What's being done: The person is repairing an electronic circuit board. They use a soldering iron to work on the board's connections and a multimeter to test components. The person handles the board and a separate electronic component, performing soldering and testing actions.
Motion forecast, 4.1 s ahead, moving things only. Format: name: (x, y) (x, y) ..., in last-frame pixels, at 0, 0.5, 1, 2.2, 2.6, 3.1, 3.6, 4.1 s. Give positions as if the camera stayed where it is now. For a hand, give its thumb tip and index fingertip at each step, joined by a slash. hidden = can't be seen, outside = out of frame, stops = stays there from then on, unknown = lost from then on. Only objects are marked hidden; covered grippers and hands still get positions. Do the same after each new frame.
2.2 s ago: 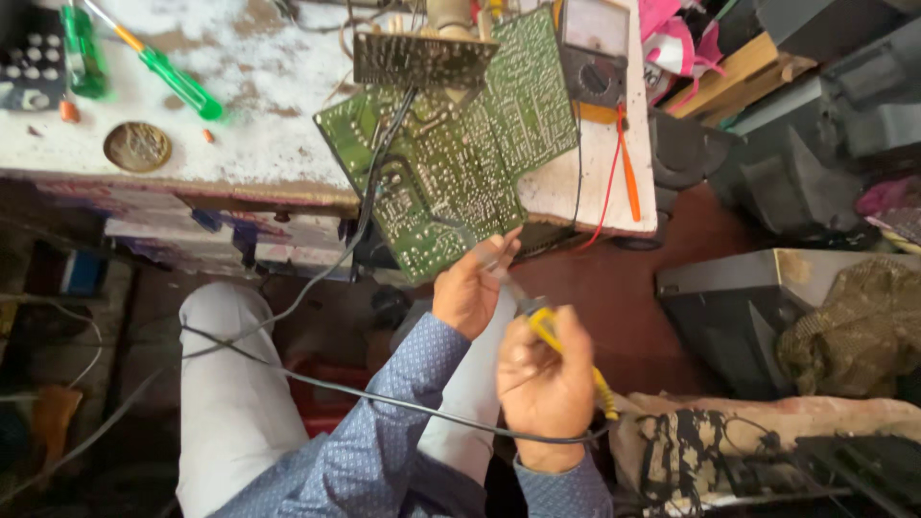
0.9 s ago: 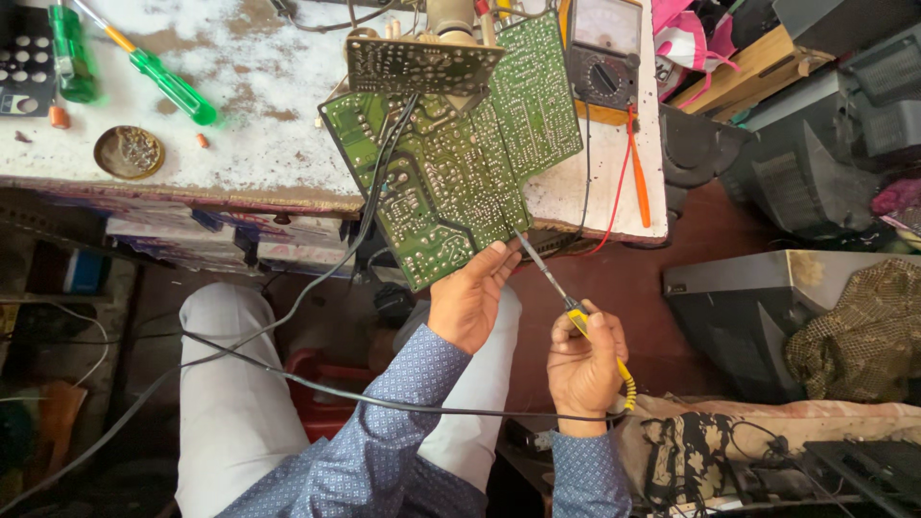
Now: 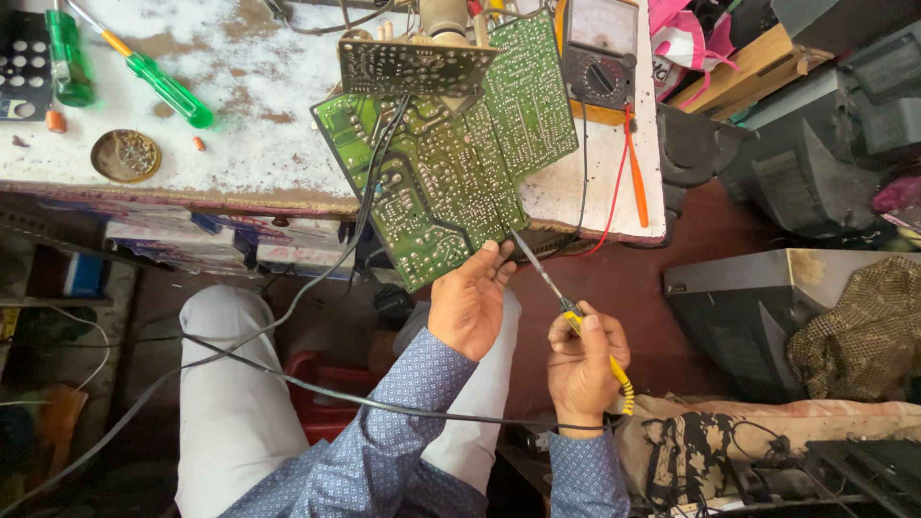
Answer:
yellow soldering iron: (573, 317) (564, 315) (585, 320) (637, 330) (589, 334) (566, 329) (563, 332) (550, 327)
left hand: (487, 246)/(487, 235) (475, 239)/(472, 233) (473, 241)/(467, 232) (497, 234)/(496, 210) (479, 229)/(489, 212) (481, 231)/(488, 216) (484, 227)/(491, 215) (486, 236)/(493, 224)
right hand: (593, 321)/(583, 309) (585, 315)/(574, 312) (603, 330)/(597, 319) (681, 344)/(650, 322) (603, 352)/(606, 333) (573, 341)/(576, 322) (568, 342)/(573, 326) (552, 341)/(556, 322)

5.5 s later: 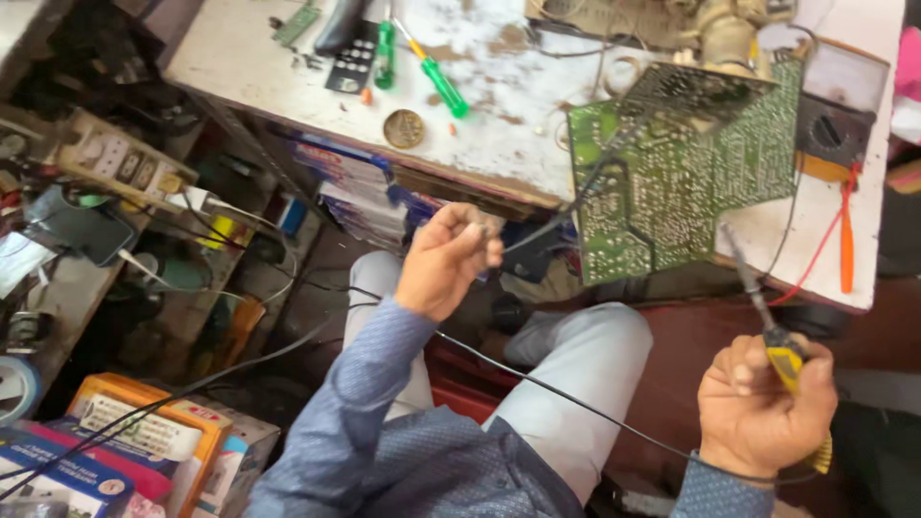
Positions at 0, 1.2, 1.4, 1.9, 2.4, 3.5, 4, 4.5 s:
yellow soldering iron: (781, 350) (509, 211) (519, 209) (511, 215) (510, 216) (507, 222) (506, 222) (522, 222)
left hand: (480, 225)/(478, 222) (463, 240)/(467, 222) (478, 239)/(480, 226) (480, 239)/(484, 231) (477, 241)/(482, 234) (474, 241)/(482, 233) (475, 245)/(482, 237) (451, 177)/(448, 170)
right hand: (824, 377)/(786, 371) (486, 236)/(491, 224) (491, 235)/(501, 224) (484, 233)/(492, 226) (482, 239)/(491, 229) (477, 244)/(488, 234) (477, 246)/(487, 238) (489, 244)/(496, 235)

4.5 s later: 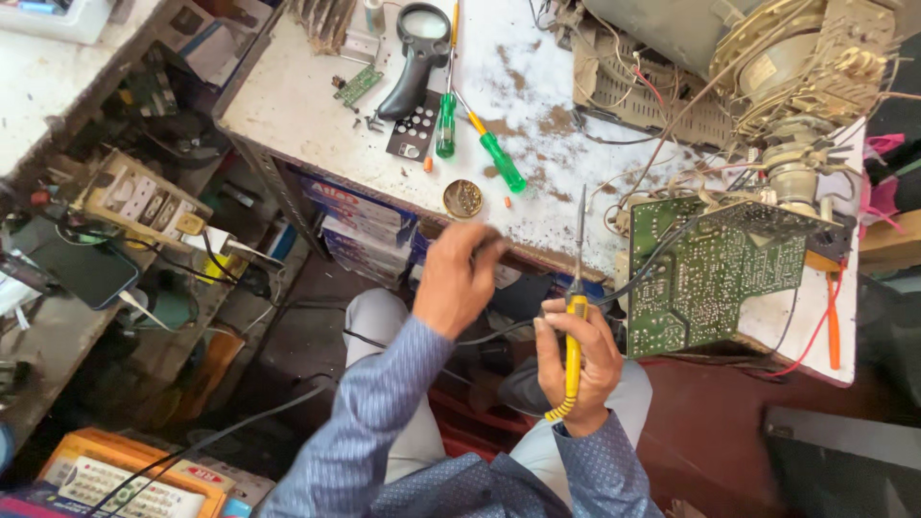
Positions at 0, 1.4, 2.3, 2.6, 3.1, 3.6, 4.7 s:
yellow soldering iron: (577, 302) hidden (584, 255) (833, 421) (753, 445) (755, 440) (763, 440)
left hand: (494, 246)/(490, 238) (572, 394)/(567, 388) (502, 402)/(502, 393) (552, 421)/(553, 395) (684, 357)/(690, 358) (675, 346)/(688, 349) (676, 346)/(691, 348)
right hand: (540, 319)/(553, 314) (761, 415)/(735, 392) (602, 258)/(583, 242) (863, 448)/(837, 408) (740, 453)/(752, 437) (743, 447)/(756, 432) (752, 446)/(762, 431)

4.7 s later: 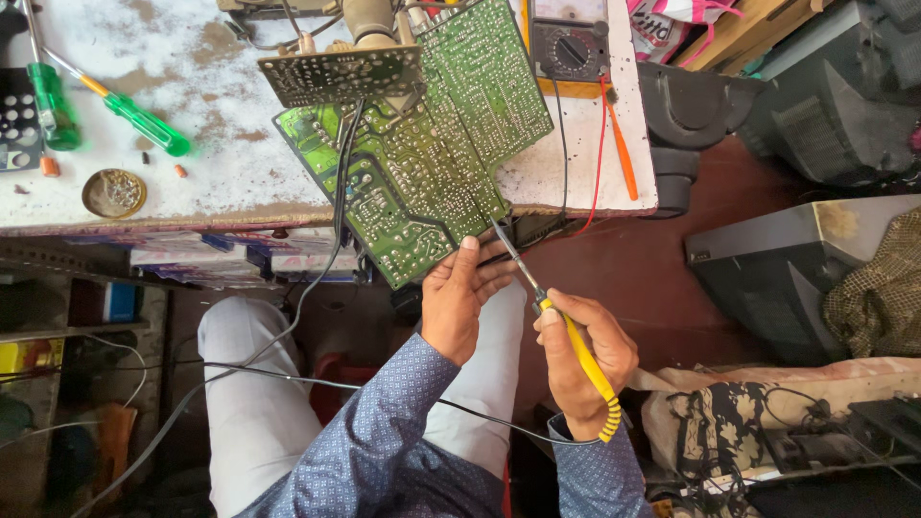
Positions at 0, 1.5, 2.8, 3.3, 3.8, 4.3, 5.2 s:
yellow soldering iron: (548, 307) (515, 296) outside outside outside outside hidden
large green circuit board: (417, 158) (383, 125) stops
left hand: (468, 242)/(493, 234) (46, 356)/(48, 349) (163, 440)/(139, 434) outside outside outside (274, 376)/(280, 362)
right hand: (550, 314)/(553, 295) (549, 305)/(534, 281) outside (22, 478)/outside (120, 375)/(107, 364) (103, 405)/(101, 395) (466, 344)/(477, 363)

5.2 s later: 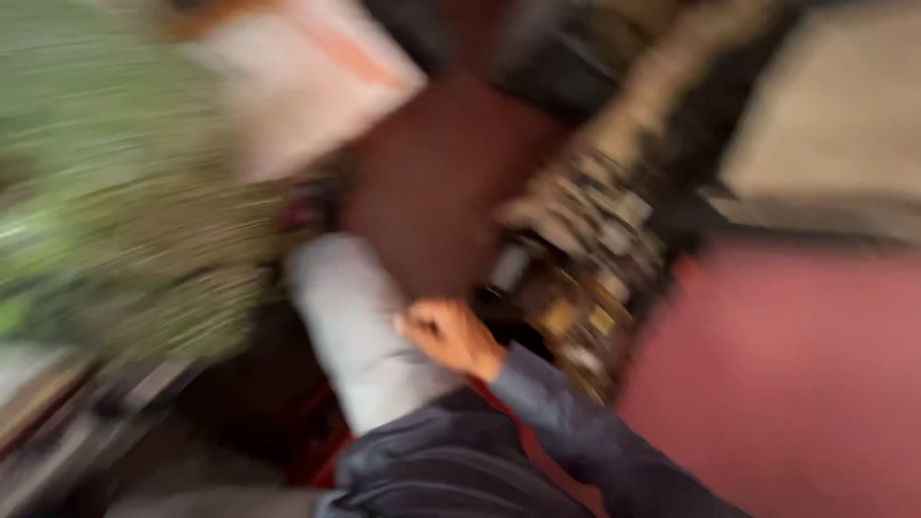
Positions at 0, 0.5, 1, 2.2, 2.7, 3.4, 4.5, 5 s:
brown circuit board with components and wires: (576, 317) (576, 317) (592, 329) (550, 269) (550, 280) (546, 295) stops
left hand: (253, 479)/(250, 464) (331, 404)/(327, 396) (429, 362)/(435, 349) (517, 263)/(499, 231) (515, 276)/(500, 237) (508, 258)/(500, 246) (496, 263)/(493, 252) (496, 262)/(496, 252)
right hand: (402, 328)/(422, 335) (681, 331)/(675, 332) (607, 342)/(613, 342) (573, 282)/(576, 269) (587, 305)/(594, 283) (601, 295)/(590, 281) (589, 300)/(583, 287) (588, 296)/(582, 285)

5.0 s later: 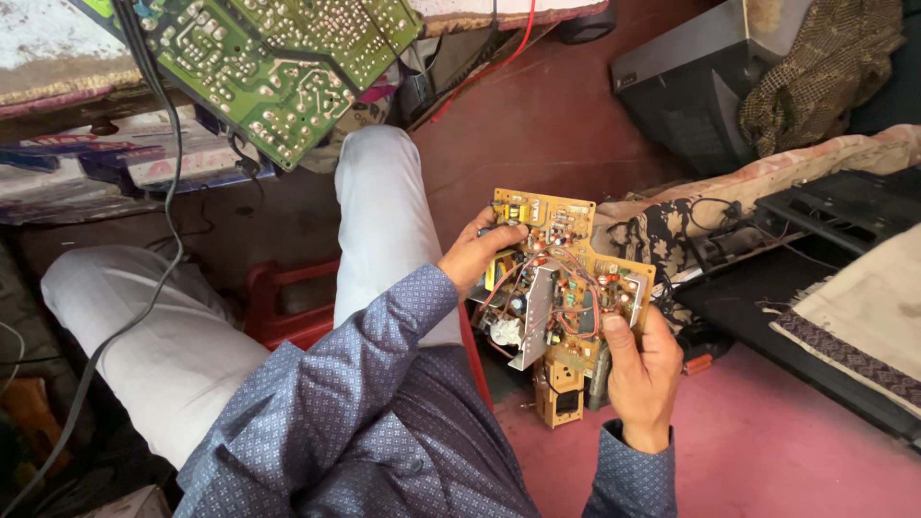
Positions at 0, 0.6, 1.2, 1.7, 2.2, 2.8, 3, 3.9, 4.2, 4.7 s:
brown circuit board with components and wires: (555, 288) (559, 286) (558, 285) (557, 279) (554, 280) (556, 275) (559, 276) (591, 281) (589, 275) (558, 242)
left hand: (520, 229)/(524, 218) (534, 237)/(531, 212) (545, 242)/(529, 210) (541, 228)/(518, 211) (540, 238)/(519, 212) (539, 223)/(501, 213) (541, 223)/(506, 211) (576, 217)/(583, 169) (577, 205)/(580, 171) (500, 217)/(503, 185)
right hand: (612, 314)/(608, 298) (615, 316)/(616, 297) (612, 319)/(619, 293) (615, 308)/(614, 289) (607, 320)/(614, 300) (613, 306)/(614, 290) (618, 307)/(618, 289) (674, 268)/(661, 277) (687, 264)/(657, 253) (641, 244)/(632, 212)

